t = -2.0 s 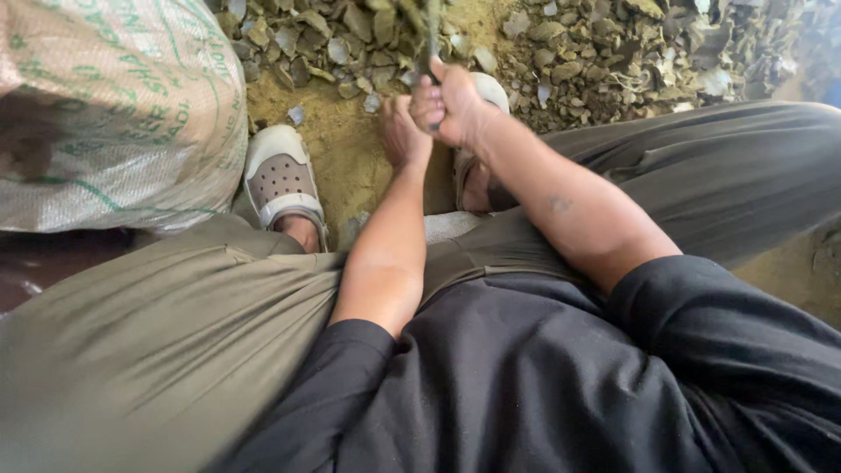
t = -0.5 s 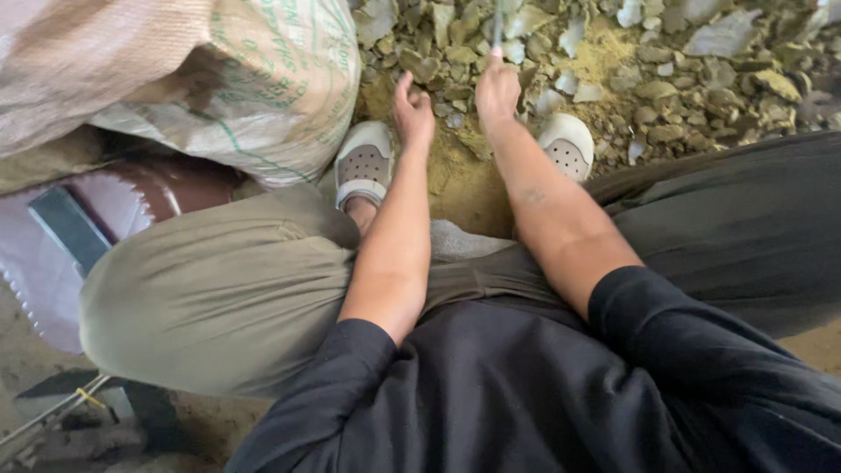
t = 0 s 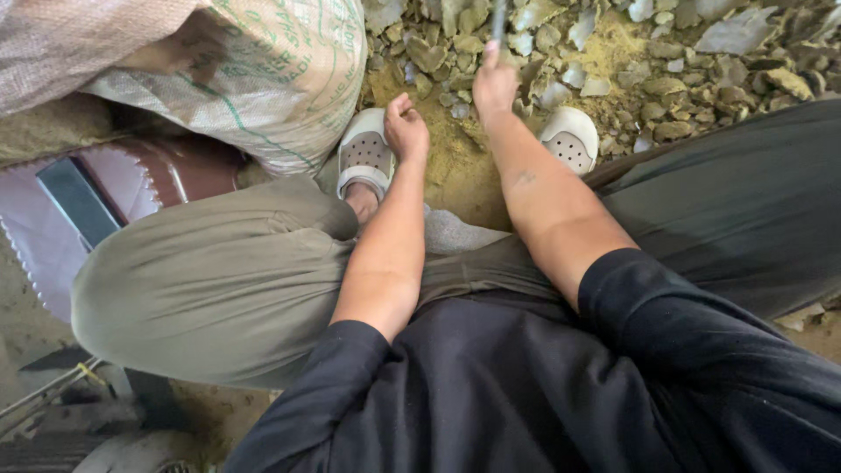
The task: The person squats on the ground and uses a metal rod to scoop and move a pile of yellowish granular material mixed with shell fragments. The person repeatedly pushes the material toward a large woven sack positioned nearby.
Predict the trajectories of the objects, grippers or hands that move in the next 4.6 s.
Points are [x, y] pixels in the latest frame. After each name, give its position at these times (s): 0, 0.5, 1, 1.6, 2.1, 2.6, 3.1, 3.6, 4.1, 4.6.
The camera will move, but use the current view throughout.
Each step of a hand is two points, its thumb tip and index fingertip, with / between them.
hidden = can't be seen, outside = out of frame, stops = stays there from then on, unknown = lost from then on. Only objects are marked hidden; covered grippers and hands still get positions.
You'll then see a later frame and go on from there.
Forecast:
metal rod: [499, 16] [468, 25] outside outside outside outside outside [419, 2] [424, 22] [443, 9]
left hand: [408, 113]/[403, 98] [418, 103]/[406, 91] [406, 34]/[386, 26] [421, 5]/[393, 4] [416, 18]/[397, 16] [396, 11]/[390, 24] [401, 11]/[396, 15] [400, 21]/[386, 31] [401, 55]/[402, 55] [395, 56]/[376, 65]
right hand: [491, 40]/[481, 75] [475, 42]/[466, 77] [492, 28]/[489, 66] [501, 5]/[502, 46] outside/[450, 28] outside/[453, 26] outside/[467, 22] [446, 42]/[465, 73] [456, 50]/[480, 74] [468, 55]/[488, 86]

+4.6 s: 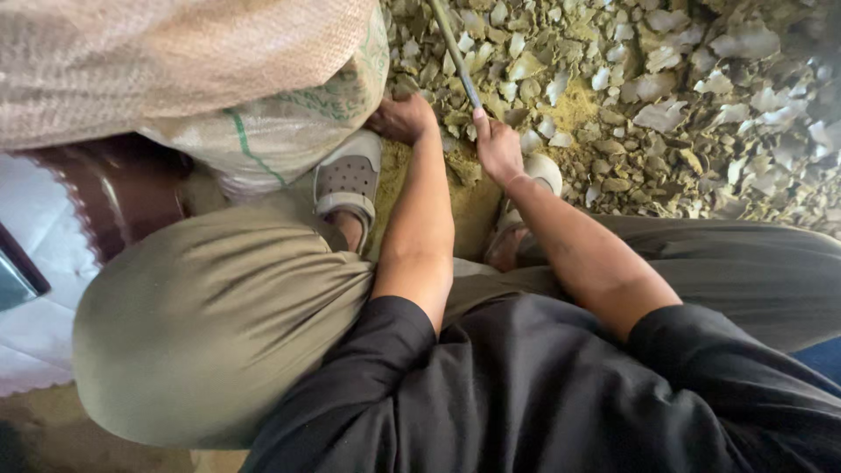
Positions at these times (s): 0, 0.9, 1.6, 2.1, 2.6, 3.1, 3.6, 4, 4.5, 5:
metal rod: [459, 63] [546, 111] [545, 110] [477, 117] [487, 107] [479, 104] [479, 102] [485, 102] [492, 90] [519, 86]
left hand: [398, 92]/[374, 95] [419, 103]/[401, 101] [469, 81]/[461, 65] [411, 115]/[406, 98] [414, 108]/[404, 103] [412, 108]/[404, 101] [420, 102]/[418, 88] [420, 105]/[420, 89] [416, 95]/[414, 81] [401, 97]/[375, 84]
right hand: [479, 112]/[485, 141] [518, 155]/[497, 178] [533, 157]/[521, 187] [491, 163]/[495, 191] [498, 162]/[492, 194] [498, 146]/[500, 172] [496, 155]/[499, 176] [501, 141]/[500, 163] [502, 149]/[502, 168] [525, 128]/[519, 154]

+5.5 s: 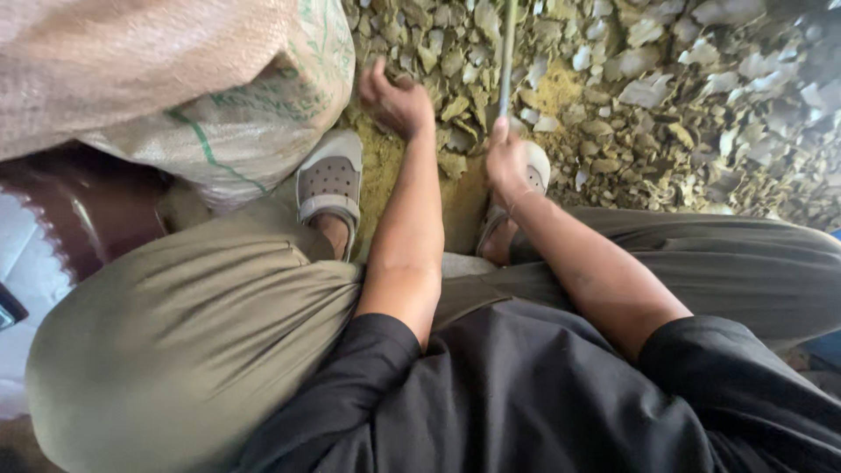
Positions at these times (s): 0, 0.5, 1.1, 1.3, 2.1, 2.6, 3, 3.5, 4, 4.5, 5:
metal rod: [506, 68] [508, 76] [462, 59] [480, 90] [480, 45] outside outside outside outside [489, 42] [562, 104]
left hand: [397, 84]/[382, 63] [383, 81]/[348, 76] [392, 72]/[367, 53] [385, 70]/[362, 62] [386, 70]/[357, 49] [383, 59]/[353, 44] [382, 48]/[349, 46] [379, 62]/[357, 64] [388, 56]/[355, 47] [422, 69]/[396, 47] [473, 119]/[461, 110]
right hand: [504, 112]/[493, 140] [499, 117]/[487, 137] [474, 109]/[473, 142] [484, 140]/[473, 163] [484, 98]/[478, 131] [427, 46]/[428, 74] [413, 32]/[424, 69] outside [435, 53]/[440, 88] [490, 90]/[481, 131] [554, 146]/[539, 175]

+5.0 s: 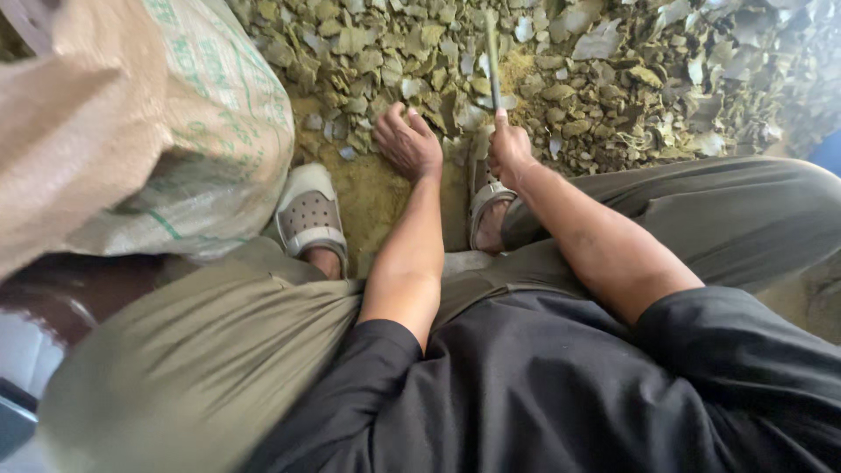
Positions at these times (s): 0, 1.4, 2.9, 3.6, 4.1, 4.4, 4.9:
metal rod: [494, 68] [483, 100] [464, 126] [459, 156] [506, 106] [499, 94] [488, 73]
left hand: [413, 110]/[399, 105] [392, 113]/[388, 110] [430, 160]/[414, 151] [410, 135]/[392, 137] [435, 120]/[432, 102] [460, 131]/[461, 115] [406, 69]/[400, 76]
right hand: [500, 111]/[496, 142] [491, 149]/[488, 179] [482, 170]/[486, 193] [482, 189]/[485, 209] [544, 127]/[541, 158] [750, 14]/[747, 35] [630, 17]/[641, 37]

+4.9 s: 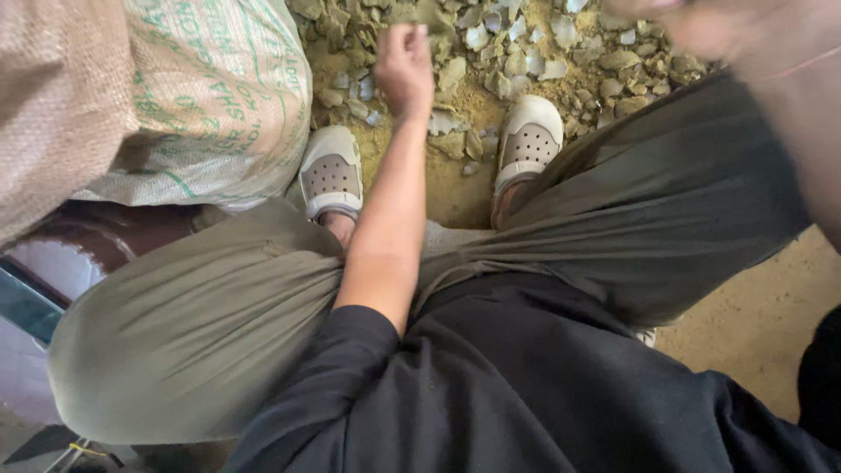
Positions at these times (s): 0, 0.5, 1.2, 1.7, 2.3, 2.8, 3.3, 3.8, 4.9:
metal rod: [490, 40] [474, 13] [441, 54] [405, 52] [472, 54] [479, 52] [493, 58] [472, 109] [502, 74]
left hand: [425, 32]/[418, 40] [375, 84]/[351, 65] [358, 77]/[320, 69] [364, 92]/[336, 87] [391, 91]/[355, 80] [478, 145]/[478, 134] [477, 148]/[468, 125] [469, 147]/[474, 137] [480, 116]/[486, 97]
right hand: outside [504, 64]/[520, 105] [475, 100]/[496, 121] [437, 100]/[456, 122] [486, 89]/[486, 117] [496, 98]/[493, 132] [503, 94]/[507, 123] [498, 140]/[504, 168] [524, 110]/[520, 141]

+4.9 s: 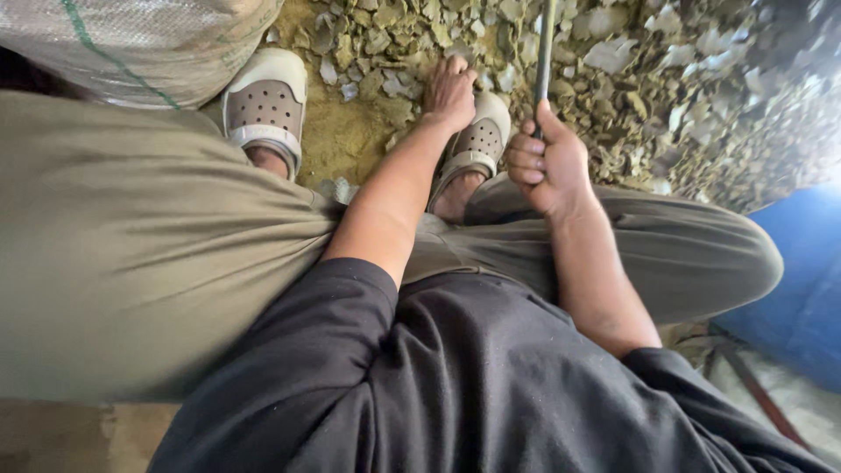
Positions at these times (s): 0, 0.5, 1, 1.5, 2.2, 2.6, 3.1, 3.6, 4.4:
metal rod: [545, 55] [513, 93] [499, 82] [477, 45] [450, 66] [473, 54] [503, 27] [475, 31] [456, 55]
left hand: [465, 94]/[476, 79] [470, 89]/[484, 88] [430, 0]/[432, 7] [412, 5]/outside [415, 1]/outside [408, 1]/outside outside outside [381, 38]/[353, 2]
right hand: [546, 101]/[534, 129] [517, 117]/[511, 138] [504, 110]/[494, 137] [480, 100]/[471, 130] [465, 114]/[456, 147] [480, 105]/[471, 134] [496, 86]/[481, 119] [480, 94]/[472, 127] [470, 108]/[466, 142]

